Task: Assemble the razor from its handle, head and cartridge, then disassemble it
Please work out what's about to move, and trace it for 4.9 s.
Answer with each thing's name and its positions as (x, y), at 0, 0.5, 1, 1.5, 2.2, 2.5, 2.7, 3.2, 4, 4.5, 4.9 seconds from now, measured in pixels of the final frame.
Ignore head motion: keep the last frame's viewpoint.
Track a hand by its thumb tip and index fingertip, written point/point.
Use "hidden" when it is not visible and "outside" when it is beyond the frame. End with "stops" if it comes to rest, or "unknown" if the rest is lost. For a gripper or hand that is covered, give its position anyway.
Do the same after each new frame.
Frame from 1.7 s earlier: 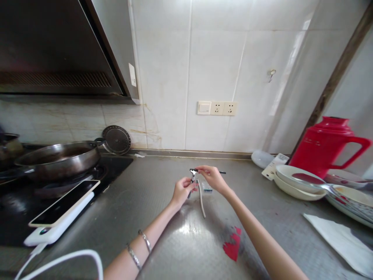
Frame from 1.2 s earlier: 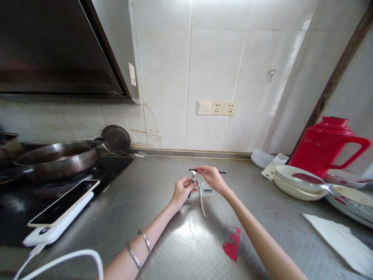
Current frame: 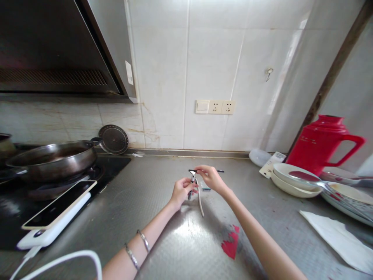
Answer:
left hand: (197, 183)/(195, 183) (198, 183)/(196, 184) (193, 181)/(190, 175) (186, 176)/(183, 172) (177, 177)/(176, 173) (178, 178)/(178, 174) (179, 179)/(179, 175) (180, 181)/(182, 180) (186, 180)/(185, 185) (182, 175)/(181, 181) (181, 172)/(180, 179)
right hand: (199, 171)/(193, 172) (199, 171)/(193, 171) (201, 167)/(197, 167) (190, 182)/(193, 190) (195, 189)/(199, 193) (195, 189)/(198, 194) (194, 190)/(197, 194) (209, 177)/(213, 185) (222, 173)/(221, 176) (226, 172)/(224, 169) (225, 172)/(223, 172)

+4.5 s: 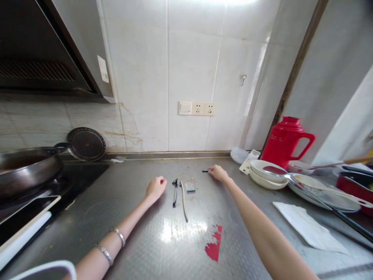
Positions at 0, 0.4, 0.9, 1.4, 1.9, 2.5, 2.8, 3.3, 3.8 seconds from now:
dark green razor cartridge: (205, 171) (205, 172) (188, 172) (179, 183) (178, 186) (180, 180) (181, 181) (182, 181) (191, 187)
left hand: (165, 180)/(165, 186) (164, 177)/(164, 183) (173, 175)/(174, 180) (179, 182)/(178, 187) (179, 187)/(177, 191) (180, 183)/(178, 187) (184, 186)/(180, 192) (180, 183)/(179, 188) (178, 180)/(176, 185)
right hand: (210, 172)/(208, 170) (208, 172)/(208, 173) (193, 173)/(192, 174) (186, 185)/(182, 185) (179, 188)/(177, 186) (182, 183)/(179, 176) (184, 180)/(182, 177) (187, 182)/(184, 181) (195, 186)/(194, 186)

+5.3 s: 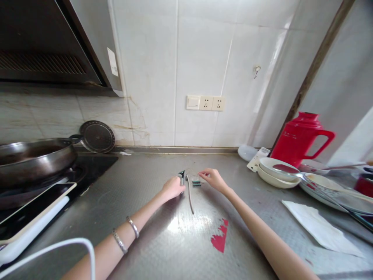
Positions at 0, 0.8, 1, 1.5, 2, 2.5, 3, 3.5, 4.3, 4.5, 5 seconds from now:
black and silver razor: (182, 181) (213, 176) (223, 184) (226, 189) stops
curved white handle: (190, 194) (190, 194) (190, 194) (190, 194) (208, 186) (235, 180) (235, 191) (236, 193) stops
dark green razor cartridge: (196, 182) (196, 182) (196, 182) (196, 182) (196, 182) (196, 182) (196, 182) (196, 182) (204, 185) (212, 192) (233, 184)
clear plastic cartridge case: (196, 183) (196, 183) (196, 183) (196, 183) (196, 183) (196, 183) (195, 182) (195, 182) (202, 185) (211, 192) (233, 185)
left hand: (183, 187)/(180, 191) (198, 188)/(191, 192) (192, 193)/(185, 199) (190, 195)/(188, 198) (207, 190)/(205, 194) (199, 185)/(194, 186) (194, 187)/(191, 179) (193, 187)/(193, 177) (201, 191)/(201, 177) (210, 199)/(210, 182) (206, 193)/(204, 180)
right hand: (200, 174)/(198, 176) (212, 174)/(210, 177) (223, 182)/(224, 187) (226, 185)/(227, 189) (205, 179)/(206, 185) (233, 179)/(233, 185) (235, 187)/(234, 190) (236, 183)/(237, 188) (222, 193)/(217, 184) (217, 202)/(211, 184) (236, 193)/(230, 180)

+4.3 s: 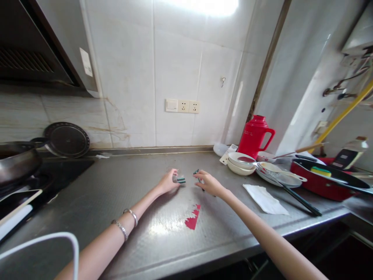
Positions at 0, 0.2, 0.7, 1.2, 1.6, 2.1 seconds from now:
dark green razor cartridge: (181, 179) (188, 184) (206, 176) (213, 177) (212, 177) hidden
clear plastic cartridge case: (180, 180) (187, 184) (206, 177) (213, 178) (212, 178) hidden
left hand: (179, 185)/(179, 173) (186, 190)/(186, 176) (183, 185)/(182, 175) (175, 183)/(175, 177) (170, 182)/(170, 177) (152, 180)/(154, 177)
right hand: (196, 184)/(192, 177) (192, 192)/(187, 178) (208, 183)/(204, 173) (215, 182)/(211, 174) (216, 182)/(211, 173) (195, 169)/(195, 173)

